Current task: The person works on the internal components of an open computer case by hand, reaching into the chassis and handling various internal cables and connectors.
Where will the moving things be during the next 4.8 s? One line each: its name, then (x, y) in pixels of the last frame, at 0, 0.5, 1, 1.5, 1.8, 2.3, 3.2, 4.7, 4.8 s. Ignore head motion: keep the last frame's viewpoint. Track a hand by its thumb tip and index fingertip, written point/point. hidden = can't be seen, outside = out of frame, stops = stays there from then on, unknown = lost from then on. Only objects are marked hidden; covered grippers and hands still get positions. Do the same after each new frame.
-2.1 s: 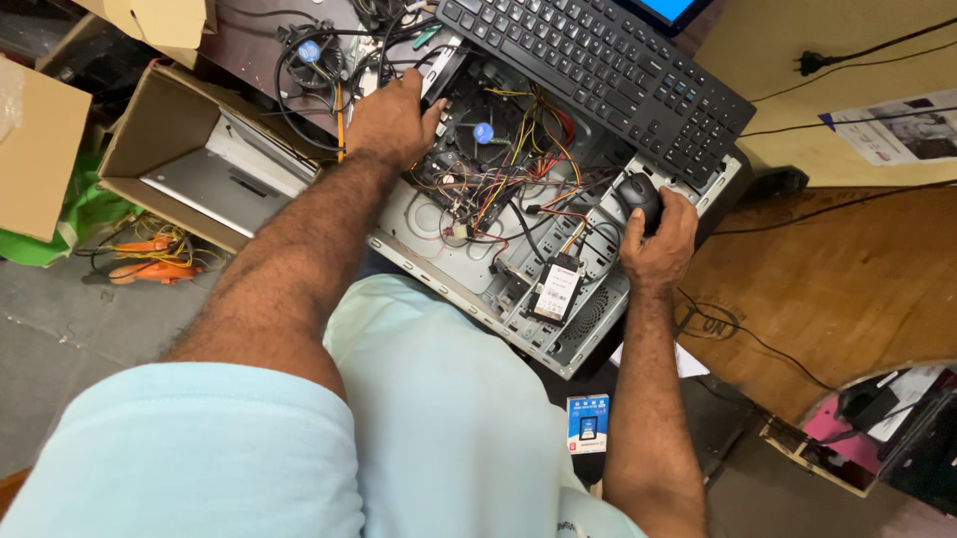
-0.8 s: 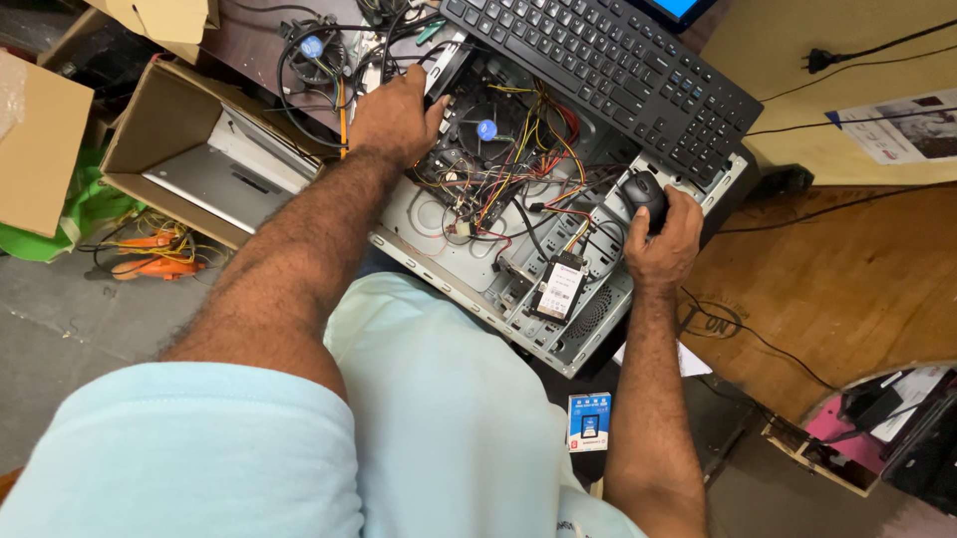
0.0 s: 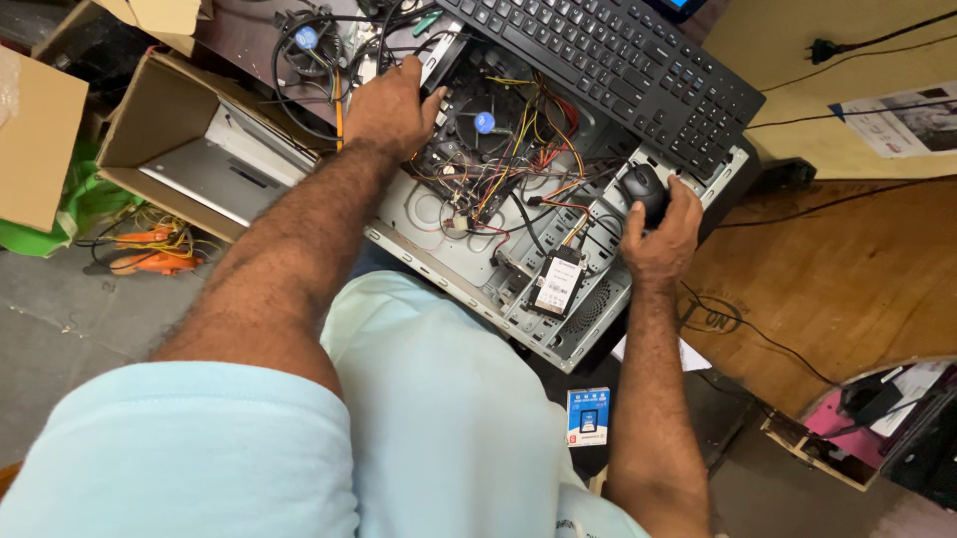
right hand: (639, 205)/(674, 178) (627, 215)/(630, 182) (634, 212)/(636, 179) (632, 212)/(637, 181) (630, 210)/(634, 181) (630, 211)/(635, 182) (631, 212)/(636, 183) (629, 210)/(649, 177) (631, 211)/(651, 176)

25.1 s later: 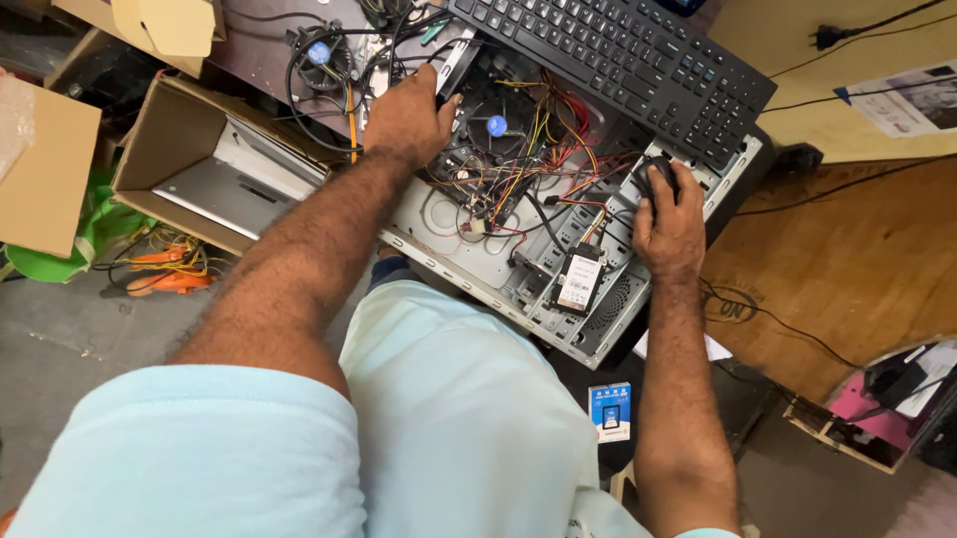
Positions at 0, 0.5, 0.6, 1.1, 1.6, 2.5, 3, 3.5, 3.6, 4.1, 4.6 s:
right hand: (646, 202)/(654, 168) (652, 201)/(656, 166) (652, 200)/(656, 165) (652, 201)/(653, 167) (650, 201)/(654, 166) (643, 200)/(673, 160) stops

